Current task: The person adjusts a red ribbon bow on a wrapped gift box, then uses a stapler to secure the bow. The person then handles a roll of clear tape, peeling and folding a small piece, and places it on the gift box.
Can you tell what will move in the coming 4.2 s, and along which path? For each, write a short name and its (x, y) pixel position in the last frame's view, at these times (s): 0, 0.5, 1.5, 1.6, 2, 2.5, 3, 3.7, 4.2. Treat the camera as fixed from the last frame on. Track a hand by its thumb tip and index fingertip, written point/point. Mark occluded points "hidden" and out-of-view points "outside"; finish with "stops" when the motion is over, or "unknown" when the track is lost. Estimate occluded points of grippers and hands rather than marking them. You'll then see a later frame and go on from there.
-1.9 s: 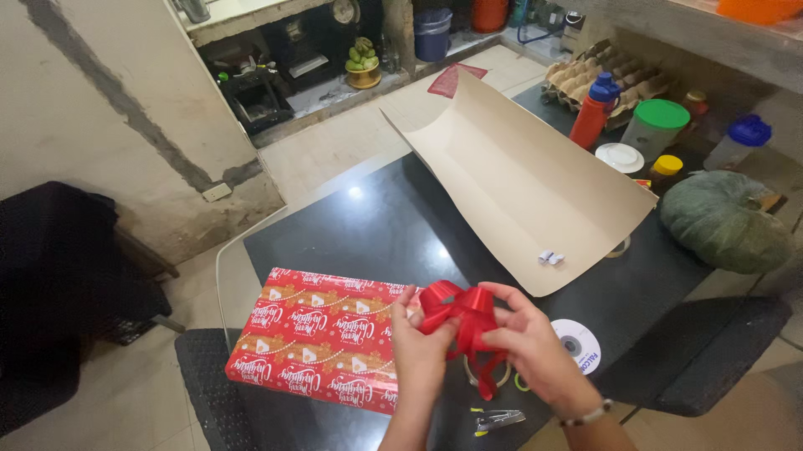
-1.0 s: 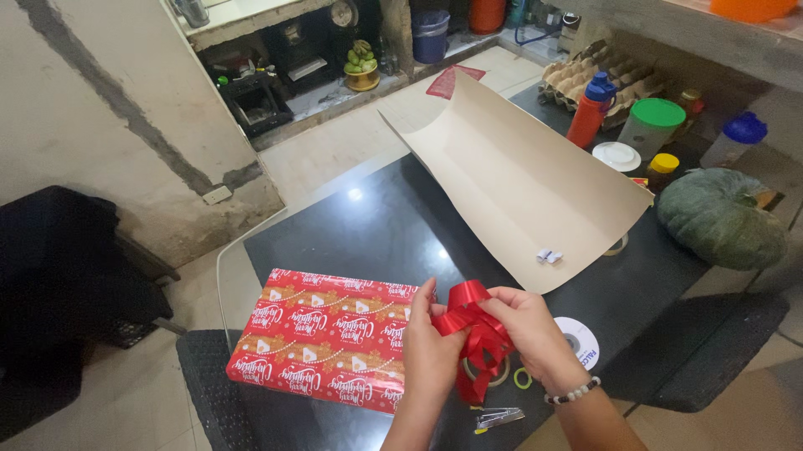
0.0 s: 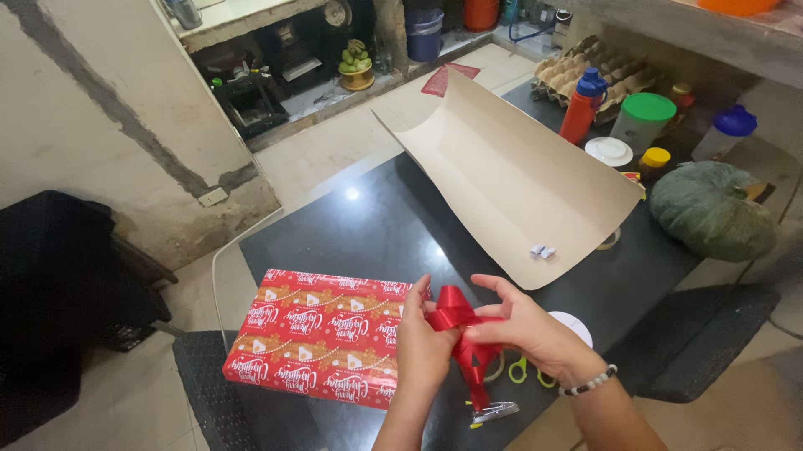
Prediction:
red ribbon bow: (460, 323) (466, 327) (459, 324) (459, 325) (459, 333) (451, 342) (475, 337) stops
metal stapler with yellow tip: (494, 412) (494, 412) (494, 412) (494, 412) (494, 412) (487, 418) (535, 350) (522, 350) (522, 350)
left hand: (463, 325)/(425, 278) (465, 331)/(428, 286) (463, 323)/(418, 293) (460, 324)/(416, 296) (450, 330)/(414, 303) (443, 338)/(406, 314) (467, 334)/(430, 308) (465, 334)/(430, 310) (472, 333)/(435, 307)
right hand: (475, 331)/(473, 286) (476, 332)/(476, 282) (467, 321)/(483, 277) (469, 323)/(481, 279) (488, 322)/(497, 298) (502, 436)/(488, 412) (554, 369)/(538, 363) (522, 365)/(525, 356) (524, 362)/(523, 347)

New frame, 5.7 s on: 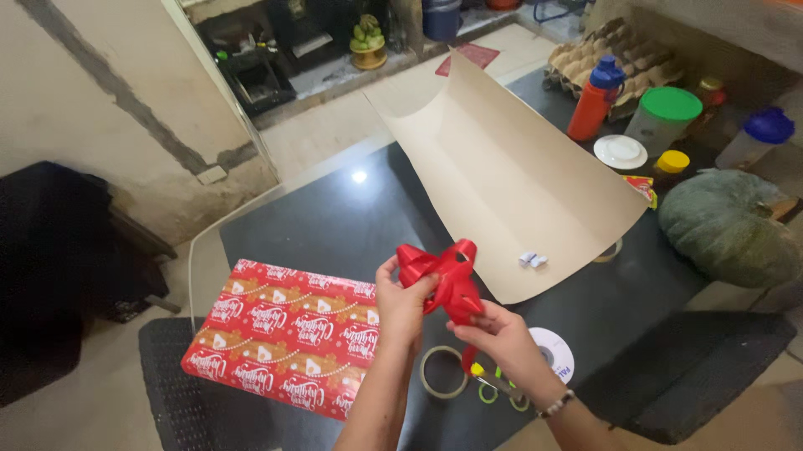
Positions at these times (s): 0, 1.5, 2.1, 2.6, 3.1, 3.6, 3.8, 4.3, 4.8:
red ribbon bow: (443, 277) (460, 322) (468, 329) (465, 333) (456, 336) (444, 327) (441, 323) (410, 301) (441, 292)
left hand: (433, 274)/(402, 255) (457, 321)/(424, 244) (462, 329)/(430, 237) (453, 333)/(431, 247) (449, 337)/(427, 254) (432, 331)/(415, 268) (426, 328)/(410, 268) (403, 306)/(387, 256) (437, 299)/(431, 288)
right hand: (459, 328)/(453, 305) (467, 314)/(472, 314) (470, 321)/(474, 316) (463, 324)/(468, 319) (458, 328)/(466, 324) (481, 309)/(470, 295) (467, 314)/(460, 282) (504, 305)/(499, 285) (474, 297)/(466, 292)

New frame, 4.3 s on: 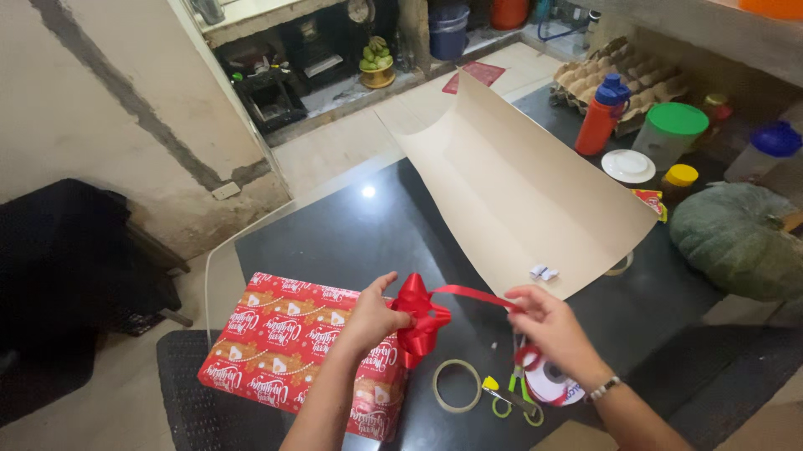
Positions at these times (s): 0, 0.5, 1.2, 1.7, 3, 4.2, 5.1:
red ribbon bow: (419, 317) (449, 307) (461, 307) (461, 305) (477, 302) (467, 315) (472, 316)
left hand: (412, 322)/(395, 272) (446, 314)/(440, 303) (461, 313)/(457, 302) (459, 309)/(457, 300) (472, 310)/(464, 299) (460, 320)/(406, 263) (462, 318)/(420, 279)
right hand: (512, 319)/(507, 300) (482, 312)/(474, 307) (475, 319)/(466, 314) (475, 316)/(465, 308) (484, 316)/(480, 299) (472, 316)/(465, 307) (478, 315)/(470, 311)

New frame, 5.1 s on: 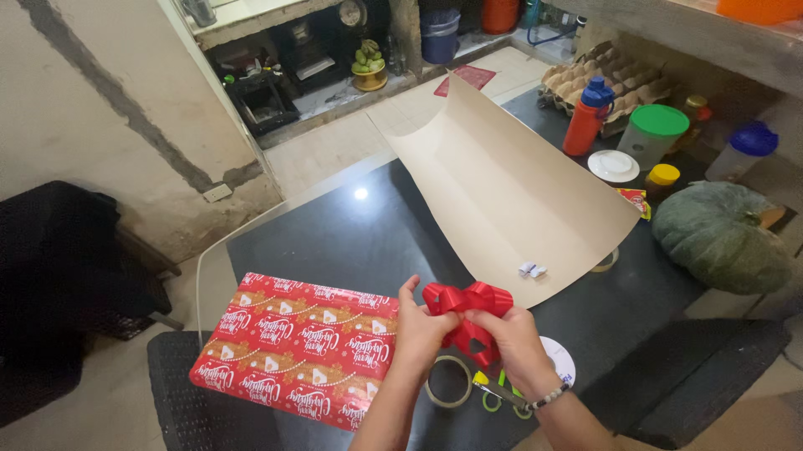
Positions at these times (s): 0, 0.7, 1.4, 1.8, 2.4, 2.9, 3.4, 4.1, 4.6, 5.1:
red ribbon bow: (467, 313) (470, 339) (469, 334) (470, 338) (450, 326) (439, 311) (459, 314) (460, 305) (471, 313) (463, 308)
left hand: (457, 315)/(415, 278) (458, 338)/(435, 259) (460, 335)/(434, 263) (457, 342)/(438, 268) (433, 326)/(413, 275) (427, 313)/(422, 291) (449, 317)/(445, 306) (448, 311)/(440, 300) (461, 318)/(456, 305) (448, 312)/(440, 302)
right hand: (472, 312)/(465, 308) (471, 333)/(464, 329) (473, 332)/(466, 327) (473, 339)/(467, 337) (490, 339)/(481, 306) (498, 315)/(491, 310) (494, 302)/(475, 297) (491, 302)/(481, 290) (495, 290)/(482, 285) (495, 292)/(484, 286)

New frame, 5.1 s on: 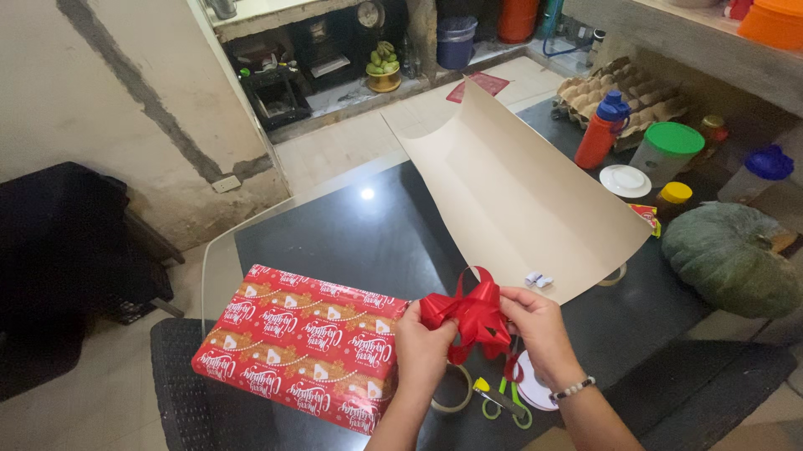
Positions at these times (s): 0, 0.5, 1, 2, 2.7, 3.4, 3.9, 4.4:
red ribbon bow: (469, 314) (468, 315) (474, 316) (458, 304) (455, 302) (445, 302) (438, 301) (445, 304)
left hand: (455, 318)/(447, 307) (453, 317)/(447, 308) (462, 321)/(457, 311) (443, 310)/(439, 303) (449, 312)/(440, 303) (441, 308)/(431, 298) (437, 307)/(422, 299) (442, 308)/(429, 301)
right hand: (503, 300)/(491, 293) (502, 295)/(493, 286) (487, 283)/(481, 278) (485, 276)/(478, 272) (478, 273)/(470, 271) (478, 278)/(463, 280) (468, 323)/(457, 317) (464, 328)/(454, 318)

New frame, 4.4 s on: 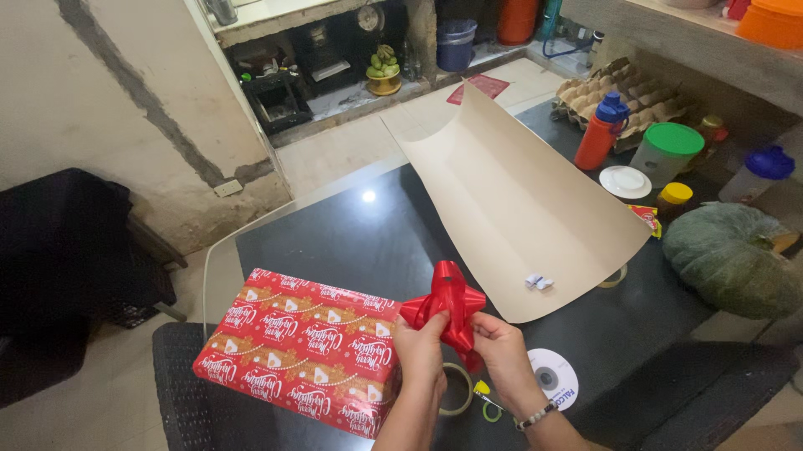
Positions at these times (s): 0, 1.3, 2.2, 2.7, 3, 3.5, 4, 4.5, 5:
red ribbon bow: (445, 306) (454, 334) (435, 358) (438, 351) (439, 347) (462, 336) (477, 327) (460, 331) (459, 327)
left hand: (443, 310)/(429, 303) (433, 333)/(406, 325) (431, 356)/(403, 327) (429, 351)/(415, 326) (424, 337)/(414, 319) (436, 341)/(441, 331) (456, 331)/(460, 323) (415, 306)/(454, 324) (453, 338)/(457, 323)
right hand: (465, 330)/(455, 320) (459, 334)/(456, 327) (442, 353)/(437, 348) (449, 346)/(442, 342) (451, 344)/(446, 339) (464, 335)/(455, 324) (478, 324)/(472, 309) (468, 327)/(462, 320) (466, 325)/(460, 320)

